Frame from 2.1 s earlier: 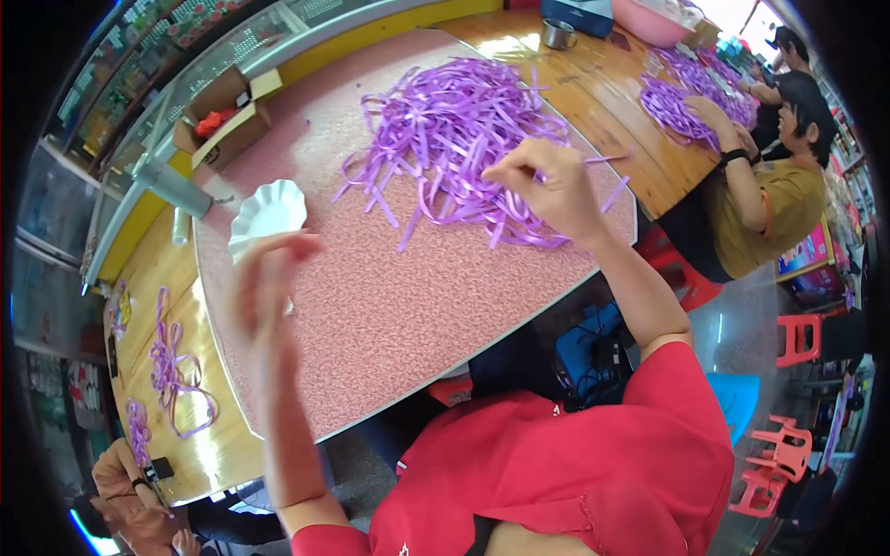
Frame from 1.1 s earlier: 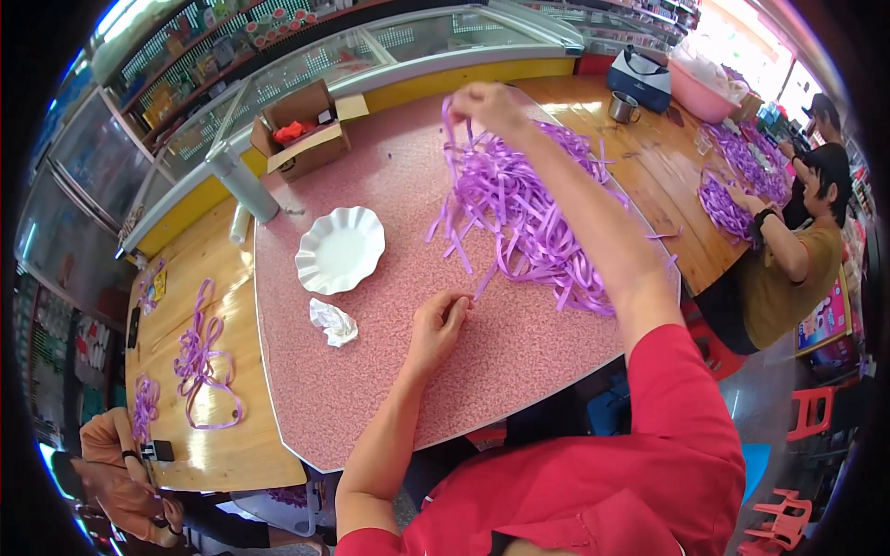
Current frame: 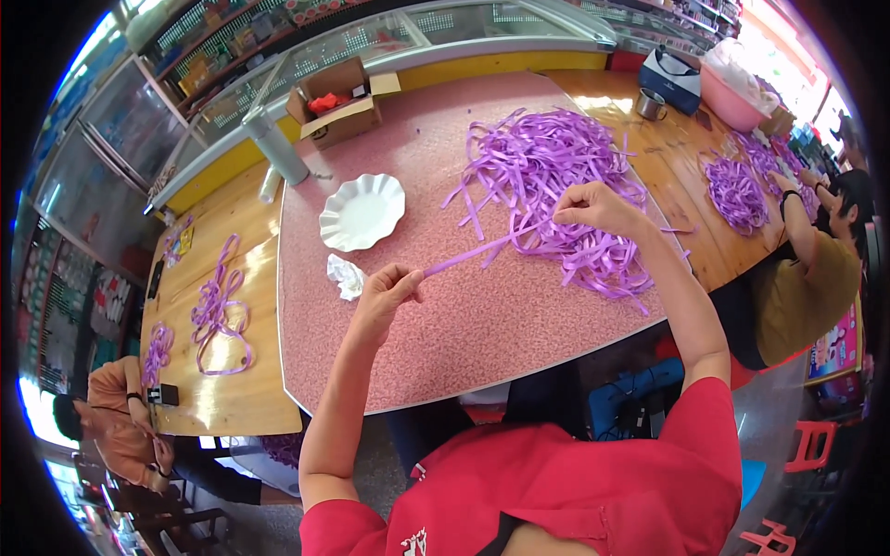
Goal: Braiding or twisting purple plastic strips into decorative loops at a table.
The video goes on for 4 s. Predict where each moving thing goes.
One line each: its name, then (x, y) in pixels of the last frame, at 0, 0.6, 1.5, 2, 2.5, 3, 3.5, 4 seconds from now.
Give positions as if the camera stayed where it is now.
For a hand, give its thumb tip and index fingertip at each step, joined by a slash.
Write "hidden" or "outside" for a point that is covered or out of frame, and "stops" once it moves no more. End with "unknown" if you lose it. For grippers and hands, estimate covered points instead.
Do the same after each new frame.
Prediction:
purple ribbon strip: (487, 247) (461, 257) (454, 244) (470, 257) (472, 262) (467, 267) (456, 261) (469, 256)
left hand: (418, 270)/(421, 277) (447, 256)/(450, 264) (417, 224)/(441, 250) (451, 251)/(455, 265) (450, 255)/(458, 268) (454, 268)/(461, 277) (449, 270)/(446, 271) (465, 274)/(460, 270)
right hand: (556, 220)/(557, 217) (454, 264)/(446, 253) (458, 245)/(452, 237) (464, 263)/(459, 251) (468, 268)/(462, 257) (476, 268)/(470, 259) (468, 263)/(467, 263) (466, 256)/(464, 267)

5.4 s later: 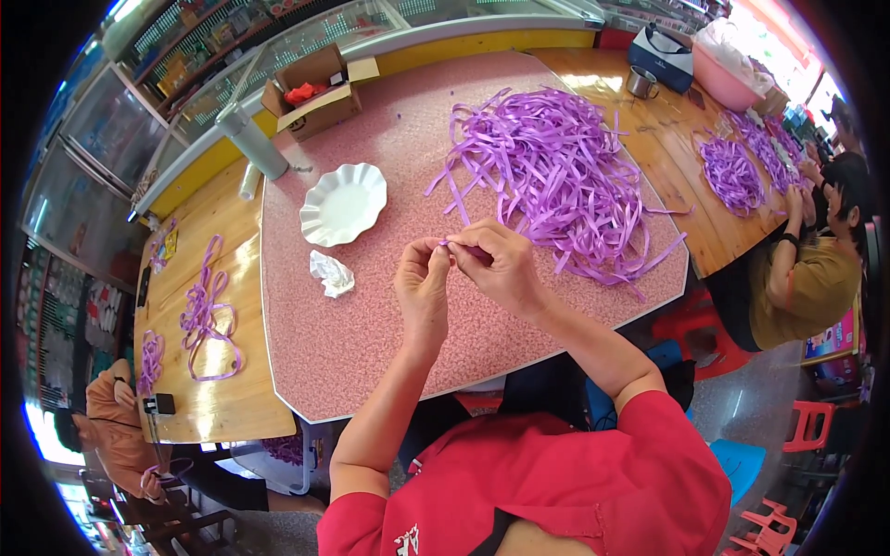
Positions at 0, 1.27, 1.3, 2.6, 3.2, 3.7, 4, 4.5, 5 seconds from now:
purple ribbon strip: (448, 245) (455, 247) (455, 247) (472, 253) (473, 251) (475, 255) (468, 253) (484, 237) (482, 245)
left hand: (441, 246)/(442, 242) (442, 251)/(438, 248) (443, 251)/(439, 248) (451, 258)/(450, 254) (459, 261)/(457, 249) (460, 261)/(454, 254) (457, 262)/(451, 256) (472, 271)/(470, 244) (454, 284)/(454, 279)
right hand: (457, 249)/(456, 240) (456, 253)/(456, 248) (457, 252)/(456, 247) (469, 261)/(463, 248) (472, 257)/(472, 247) (473, 259)/(474, 249) (477, 261)/(476, 250) (477, 263)/(478, 255) (485, 265)/(491, 259)

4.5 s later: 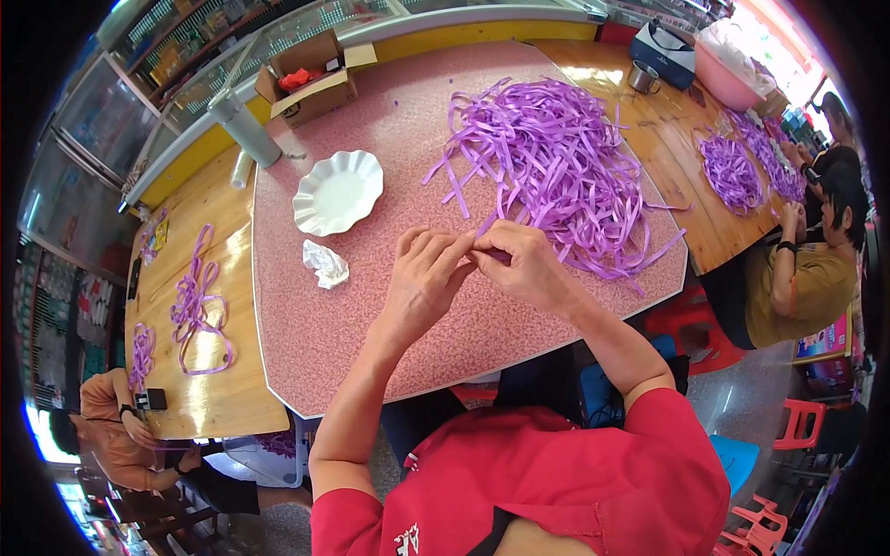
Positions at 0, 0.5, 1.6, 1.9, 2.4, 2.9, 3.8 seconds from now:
purple ribbon strip: (484, 228) (481, 236) (477, 241) (476, 241) (483, 241) (627, 197) (484, 268)
left hand: (471, 263)/(470, 236) (452, 276)/(452, 271) (445, 258)/(438, 250) (448, 254)/(442, 243) (433, 303)/(432, 291) (538, 256)/(545, 232) (414, 287)/(415, 292)
right hand: (476, 255)/(477, 247) (484, 257)/(491, 251) (487, 249)/(494, 242) (489, 248)/(495, 242) (469, 286)/(472, 281) (663, 180)/(635, 175) (617, 198)/(645, 166)

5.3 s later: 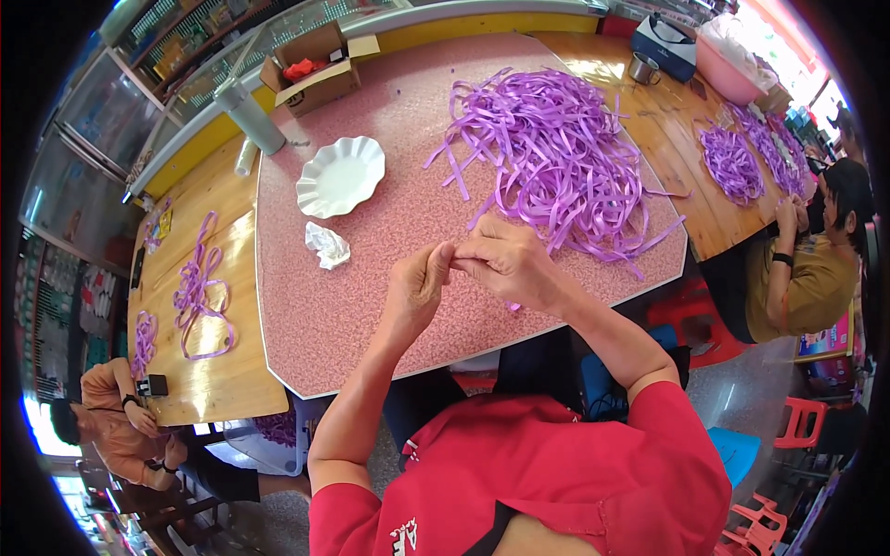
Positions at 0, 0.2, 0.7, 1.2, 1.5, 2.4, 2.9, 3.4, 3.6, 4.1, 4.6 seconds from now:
purple ribbon strip: (480, 222) (481, 221) (479, 219) (467, 238) (471, 223) (470, 227) (464, 239) (468, 230) (466, 231) (468, 230) (467, 238)
left hand: (445, 246)/(451, 270) (443, 248)/(445, 259) (448, 247)/(455, 263) (449, 260)/(445, 261) (446, 253)/(440, 251) (427, 242)/(440, 242) (446, 248)/(445, 245) (449, 244)/(447, 234) (447, 243)/(446, 234) (449, 242)/(446, 234) (451, 247)/(444, 242)
right hand: (461, 262)/(459, 253) (460, 262)/(458, 251) (466, 258)/(461, 249) (471, 233)/(465, 228) (459, 244)/(457, 248) (461, 259)/(456, 250) (461, 244)/(461, 235) (462, 228)/(455, 237) (463, 225)/(455, 237) (464, 226)/(456, 238) (465, 242)/(461, 234)

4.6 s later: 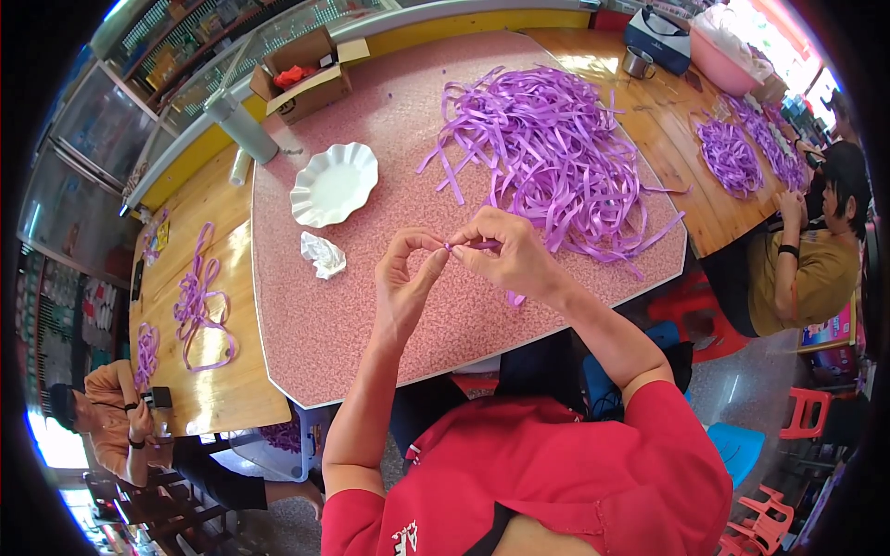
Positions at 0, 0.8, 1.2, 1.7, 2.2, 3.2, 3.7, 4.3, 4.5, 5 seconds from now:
purple ribbon strip: (462, 245) (466, 236) (466, 235) (473, 229) (534, 273) (405, 323) (474, 280) (452, 266) (455, 277) (458, 283)
left hand: (446, 254)/(438, 250) (446, 257)/(438, 249) (443, 258)/(433, 249) (427, 281)/(429, 270) (411, 321)/(408, 321) (501, 311)/(511, 277) (346, 315)/(348, 313) (247, 322)/(253, 322) (234, 307)/(233, 301) (539, 280)/(550, 234)
right hand: (460, 249)/(456, 241) (458, 252)/(455, 246) (458, 254)/(453, 244) (454, 275)/(460, 269) (429, 314)/(438, 307) (511, 305)/(508, 295) (579, 261)/(576, 254) (615, 229)/(610, 229) (599, 233)/(589, 234) (578, 272)/(554, 254)

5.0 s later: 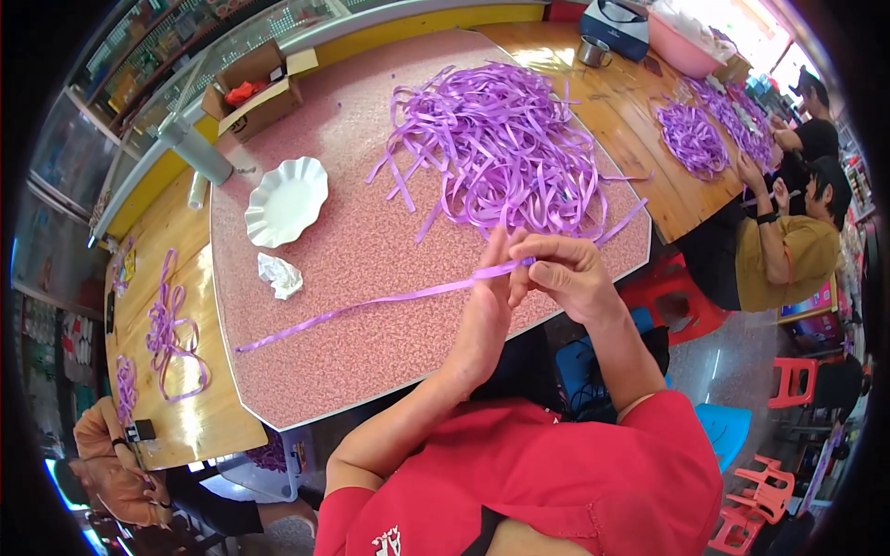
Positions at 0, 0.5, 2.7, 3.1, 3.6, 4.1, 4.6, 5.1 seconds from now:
purple ribbon strip: (410, 295) (440, 261) (430, 321) (431, 328) (433, 328) (436, 322) (430, 321) (437, 323)
left hand: (493, 286)/(504, 235) (289, 293)/(309, 268) (395, 283)/(395, 273) (395, 282)/(397, 277) (403, 278)/(404, 272) (403, 280)/(404, 271) (405, 278)/(404, 270) (411, 282)/(406, 277)
right hand: (535, 273)/(508, 256) (640, 219)/(630, 203) (415, 273)/(403, 263) (411, 271)/(405, 267) (415, 267)/(411, 264) (423, 272)/(413, 260) (424, 271)/(414, 262) (427, 275)/(416, 268)

